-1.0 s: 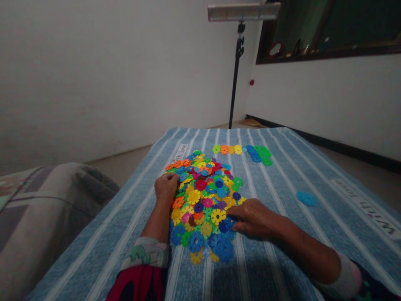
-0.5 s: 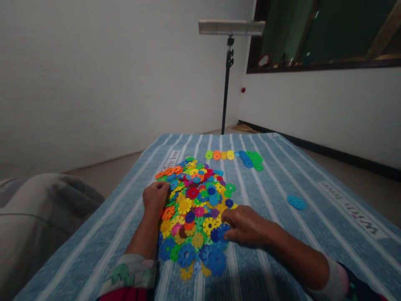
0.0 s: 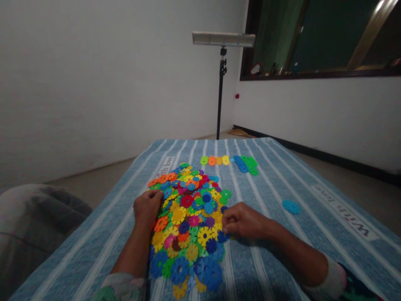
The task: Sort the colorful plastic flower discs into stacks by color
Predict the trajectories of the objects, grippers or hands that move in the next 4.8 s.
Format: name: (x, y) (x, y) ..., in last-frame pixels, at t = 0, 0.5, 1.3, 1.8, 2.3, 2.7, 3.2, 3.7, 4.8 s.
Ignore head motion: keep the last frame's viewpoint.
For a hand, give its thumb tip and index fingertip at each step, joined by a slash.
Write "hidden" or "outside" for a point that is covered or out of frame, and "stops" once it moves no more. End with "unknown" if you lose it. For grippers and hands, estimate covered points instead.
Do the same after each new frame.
blue flower disc: (224, 233) (245, 170) (243, 170) (245, 172) (245, 172) (245, 172) (245, 172) hidden hidden
blue flower disc: (212, 275) (212, 275) (212, 275) (212, 275) (214, 276) (211, 267) (237, 200) (246, 171) (246, 173)
right hand: (226, 231)/(228, 232) (248, 168)/(246, 170) (245, 174)/(241, 172) (221, 242)/(220, 240) (217, 294)/(213, 271) (217, 278)/(217, 266) (240, 196)/(239, 202) (249, 169)/(247, 172) (212, 280)/(215, 272)

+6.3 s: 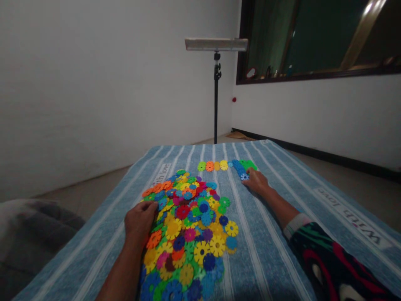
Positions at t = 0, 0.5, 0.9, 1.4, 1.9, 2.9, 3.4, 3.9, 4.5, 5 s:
green flower disc: hidden hidden hidden hidden hidden (186, 265) (188, 252) (255, 175) (256, 177) (255, 183)
right hand: (243, 181)/(246, 174) (242, 181)/(245, 174) (243, 180)/(245, 173) (260, 169)/(258, 168) (245, 175)/(243, 177) (195, 266)/(194, 257) (193, 250)/(197, 252) (257, 172)/(258, 179) (258, 173)/(255, 175) (231, 209)/(229, 211)

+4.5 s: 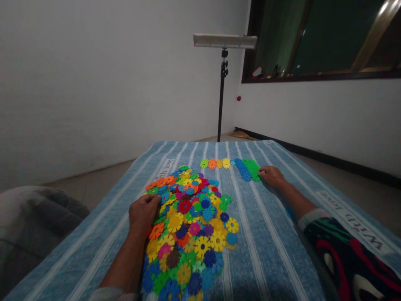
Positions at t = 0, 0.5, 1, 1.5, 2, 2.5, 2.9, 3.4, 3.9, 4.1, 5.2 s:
green flower disc: hidden hidden hidden hidden (217, 269) (217, 269) (211, 257) (226, 219) (259, 178) (258, 179) (257, 182)
right hand: (259, 173)/(257, 174) (232, 206)/(230, 208) (220, 281)/(218, 276) (224, 260)/(221, 258) (217, 257)/(220, 251) (220, 274)/(222, 265) (218, 257)/(223, 265) (232, 211)/(236, 220) (262, 174)/(262, 178) (261, 174)/(260, 178) (219, 233)/(219, 240)

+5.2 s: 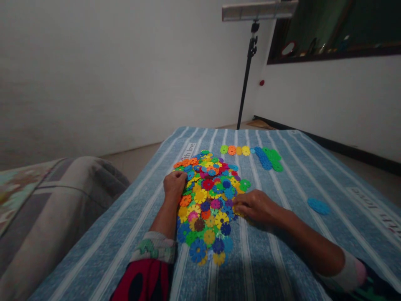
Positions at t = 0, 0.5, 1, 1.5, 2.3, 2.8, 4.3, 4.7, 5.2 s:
green flower disc: hidden hidden hidden hidden (243, 186) (244, 184) (278, 159) (276, 163) hidden
right hand: (237, 207)/(237, 214) (221, 233)/(224, 237) (215, 239)/(217, 238) (225, 220)/(233, 225) (246, 188)/(240, 182) (246, 187)/(242, 188) (281, 157)/(279, 156) (278, 159)/(279, 161) (254, 176)/(251, 172)

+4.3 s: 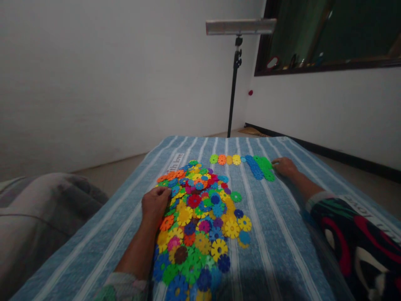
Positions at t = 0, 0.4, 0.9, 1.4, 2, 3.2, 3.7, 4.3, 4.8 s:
green flower disc: (236, 197) (236, 197) (236, 197) (235, 195) (273, 178) (272, 178) (270, 182) stops
right hand: (273, 166)/(272, 165) (271, 168)/(272, 170) (247, 188)/(243, 184) (239, 198)/(240, 201) (276, 176)/(278, 182) (271, 182)/(274, 182) (265, 179)/(267, 177) (224, 214)/(219, 208) (222, 209)/(222, 208)

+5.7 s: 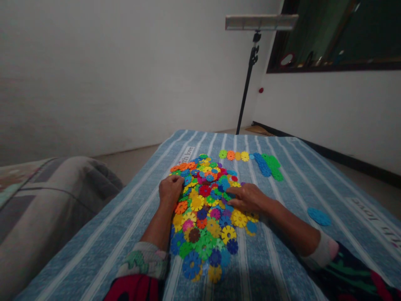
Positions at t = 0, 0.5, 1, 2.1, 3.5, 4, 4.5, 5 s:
green flower disc: (227, 198) (231, 190) hidden (278, 173) hidden (276, 174) (276, 174) hidden
green flower disc: hidden hidden hidden hidden hidden (222, 181) (228, 179) (261, 168)
right hand: (228, 203)/(228, 197) (233, 186)/(235, 194) unknown

